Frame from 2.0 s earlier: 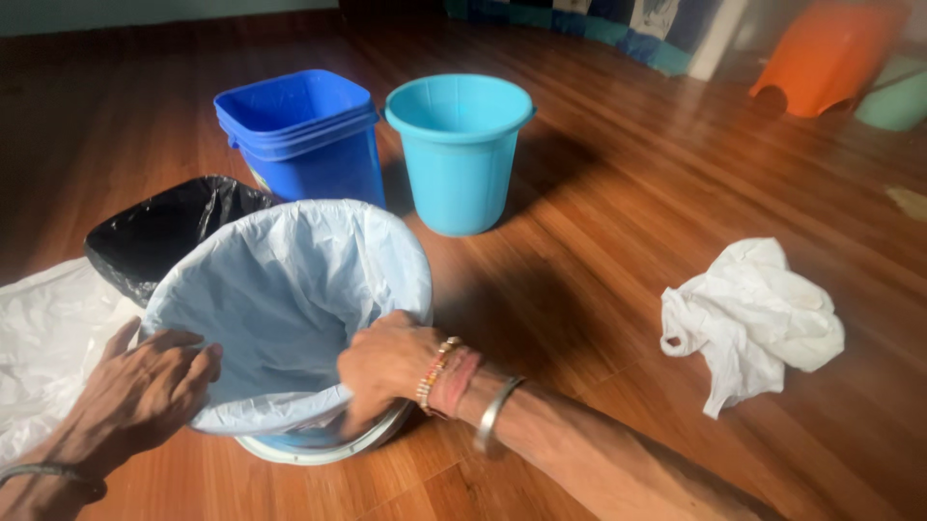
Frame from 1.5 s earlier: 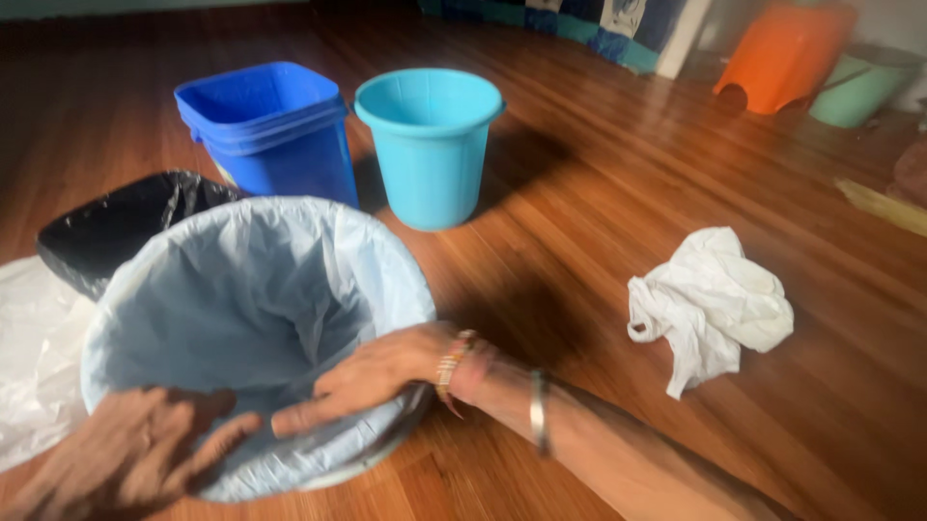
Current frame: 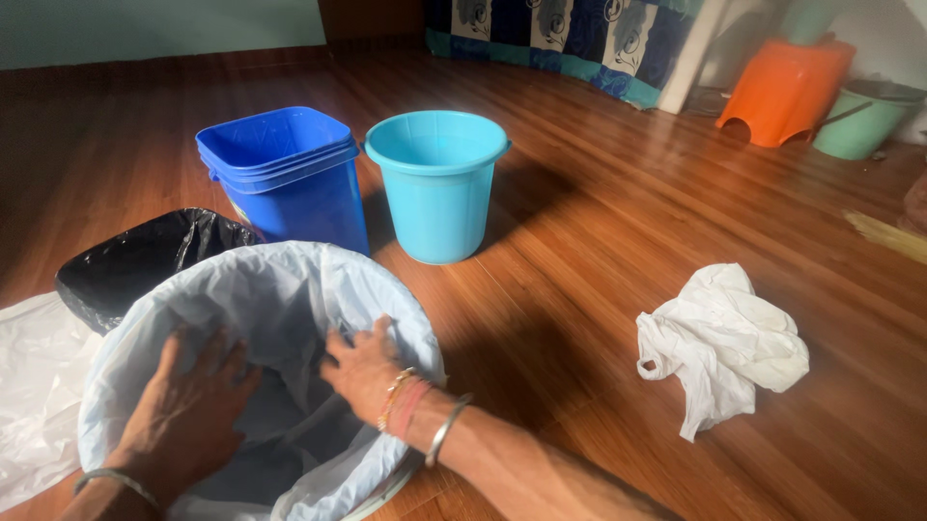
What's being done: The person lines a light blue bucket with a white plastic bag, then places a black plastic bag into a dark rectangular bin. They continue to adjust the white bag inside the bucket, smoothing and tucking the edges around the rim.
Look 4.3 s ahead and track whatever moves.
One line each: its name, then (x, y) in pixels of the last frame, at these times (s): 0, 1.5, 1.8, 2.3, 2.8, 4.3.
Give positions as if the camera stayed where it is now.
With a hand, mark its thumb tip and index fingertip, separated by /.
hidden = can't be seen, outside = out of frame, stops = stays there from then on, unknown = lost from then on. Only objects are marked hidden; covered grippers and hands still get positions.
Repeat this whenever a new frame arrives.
blue round bucket: (268, 398) (258, 387) (258, 387) (258, 387) (254, 378) (245, 380)
bluish-white plastic liner: (264, 369) (253, 341) (253, 341) (253, 341) (245, 340) (233, 346)
left hand: (240, 441)/(253, 370) (189, 373)/(168, 359) (214, 389)/(212, 377) (186, 384)/(132, 384) (179, 442)/(159, 459) (138, 423)/(139, 438)
right hand: (357, 393)/(333, 368) (285, 409)/(310, 379) (249, 447)/(265, 419) (316, 398)/(317, 347) (326, 397)/(336, 343) (336, 351)/(367, 338)

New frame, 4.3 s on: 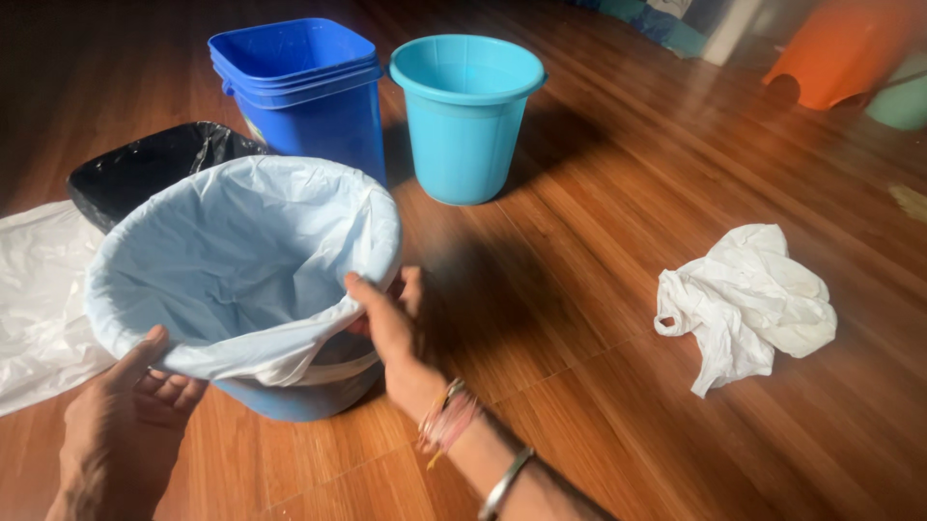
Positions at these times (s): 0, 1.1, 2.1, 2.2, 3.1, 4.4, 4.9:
blue round bucket: (258, 301) (261, 282) (257, 317) (271, 310) (267, 194) (313, 333) (302, 312)
bluish-white plastic liner: (246, 266) (254, 240) (245, 276) (259, 268) (262, 185) (299, 251) (295, 273)
left hand: (150, 335)/(151, 350) (239, 331)/(217, 290) (162, 330)/(72, 320) (177, 326)/(132, 327) (153, 306)/(95, 237) (115, 329)/(199, 309) (199, 336)/(166, 354)
right hand: (351, 280)/(382, 272) (251, 347)/(255, 310) (300, 327)/(335, 296) (327, 300)/(404, 249) (413, 275)/(475, 238) (448, 261)/(444, 234) (439, 222)/(441, 220)

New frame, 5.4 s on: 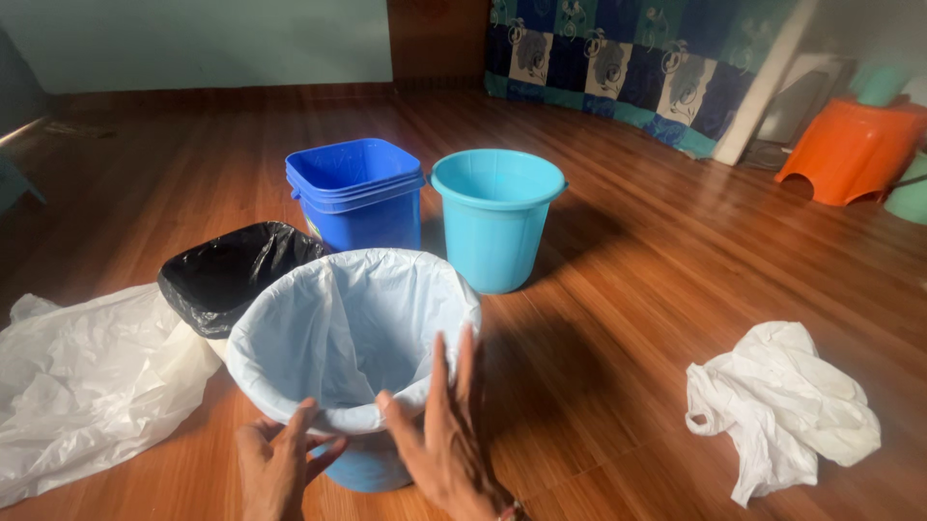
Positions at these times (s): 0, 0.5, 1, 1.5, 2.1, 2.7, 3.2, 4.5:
blue round bucket: (356, 370) (358, 330) (363, 326) (359, 329) (301, 320) (252, 279) stops
bluish-white plastic liner: (353, 336) (357, 298) (362, 299) (357, 298) (299, 277) (250, 251) stops
rectangular bin with black liner: (232, 275) (232, 275) (241, 263) (188, 275) (141, 104) (430, 195) (510, 262) (306, 396)
left hand: (304, 402)/(288, 422) (236, 323)/(232, 333) (253, 336)/(241, 313) (179, 318)/(143, 309) (149, 244)/(110, 219) (373, 266)/(350, 230) (470, 360)/(454, 319) (250, 475)/(224, 489)
right hand: (376, 404)/(440, 334) (367, 380)/(374, 358) (363, 382)/(375, 353) (363, 375)/(376, 355) (314, 347)/(331, 296) (517, 249)/(524, 230) (602, 271)/(644, 244) (401, 422)/(437, 353)

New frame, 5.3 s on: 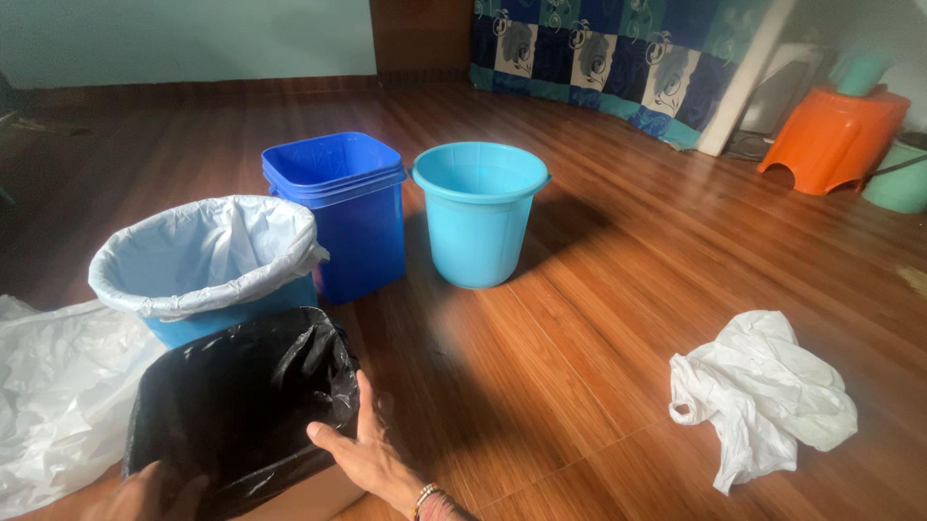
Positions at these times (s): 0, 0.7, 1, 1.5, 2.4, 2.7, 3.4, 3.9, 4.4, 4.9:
blue round bucket: (213, 287) (213, 287) (213, 287) (180, 282) (157, 300) stops
bluish-white plastic liner: (207, 255) (207, 255) (207, 255) (179, 253) (150, 266) stops
rectangular bin with black liner: (249, 420) (263, 409) (263, 409) (263, 409) (263, 409) (256, 418) (184, 424) (278, 381) stops
left hand: (199, 478)/(170, 485) (236, 384)/(228, 377) (212, 319)/(199, 282) (220, 311)/(225, 282) (280, 315)/(252, 263) (290, 372)/(257, 323) (288, 349)/(239, 283) (356, 283)/(314, 209) (417, 228)/(386, 152) (425, 218)/(407, 156)
right hand: (312, 431)/(369, 370) (299, 421)/(333, 362) (248, 346)/(272, 285) (234, 357)/(257, 284) (303, 330)/(335, 264) (326, 428)/(343, 366) (299, 447)/(295, 391) (344, 354)/(344, 302) (384, 294)/(395, 241) (438, 238)/(440, 199)

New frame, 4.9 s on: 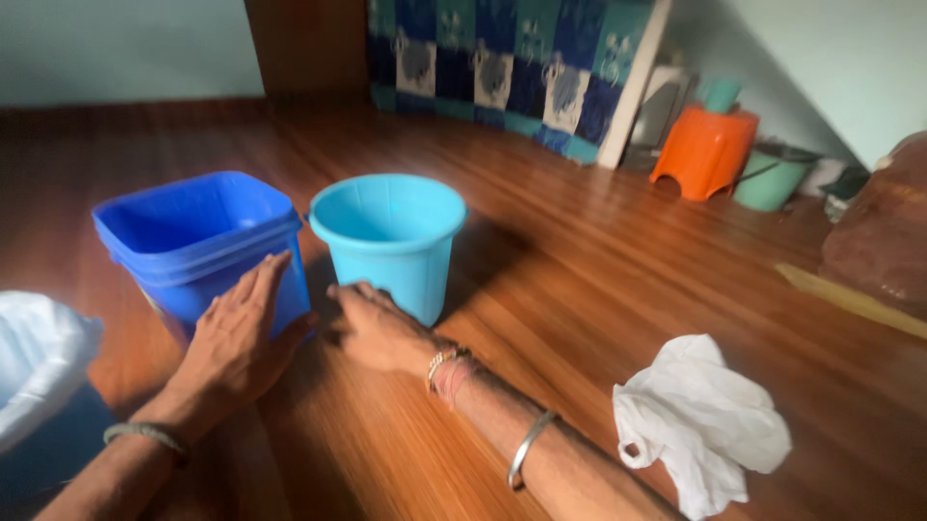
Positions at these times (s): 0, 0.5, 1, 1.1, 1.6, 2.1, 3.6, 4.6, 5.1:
turquoise bucket: (388, 246) (388, 246) (382, 282) (377, 287) (309, 366) (297, 467) stops
left hand: (311, 323)/(281, 251) (331, 306)/(311, 253) (348, 321)/(340, 274) (350, 326)/(339, 278) (290, 443)/(282, 413) outside outside outside outside
right hand: (332, 340)/(330, 290) (375, 286)/(368, 252) (384, 300)/(387, 290) (381, 308)/(386, 299) (341, 427)/(339, 408) outside outside outside outside

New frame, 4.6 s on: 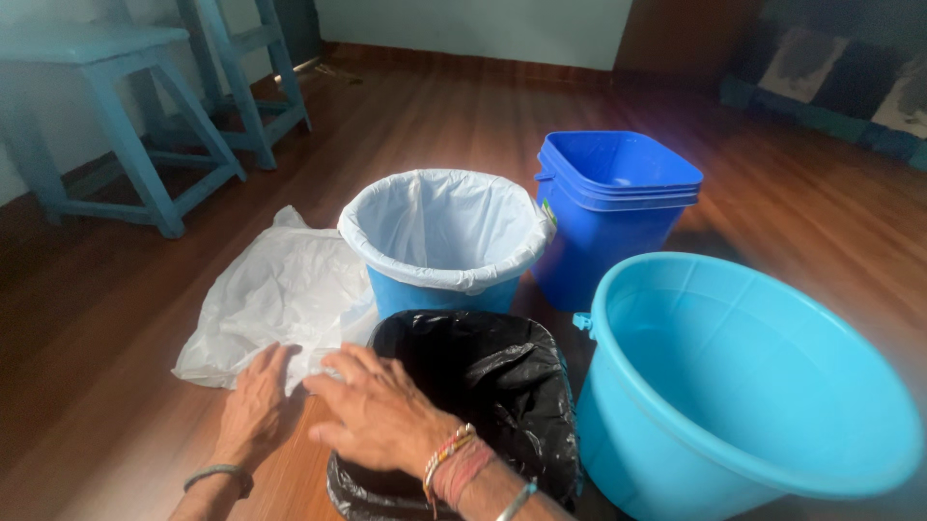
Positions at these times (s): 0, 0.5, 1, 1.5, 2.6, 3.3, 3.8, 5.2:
large white plastic bag: (278, 304) (278, 304) (278, 304) (264, 290) hidden (868, 337) (864, 337) (897, 310)
left hand: (305, 382)/(295, 348) (327, 396)/(317, 357) (343, 363)/(321, 335) (255, 242)/(225, 194) unknown
right hand: (316, 436)/(311, 386) (310, 447)/(316, 401) (298, 451)/(306, 402) (295, 416)/(313, 365) outside (907, 405)/(912, 389) outside/(911, 332) outside/(907, 373)

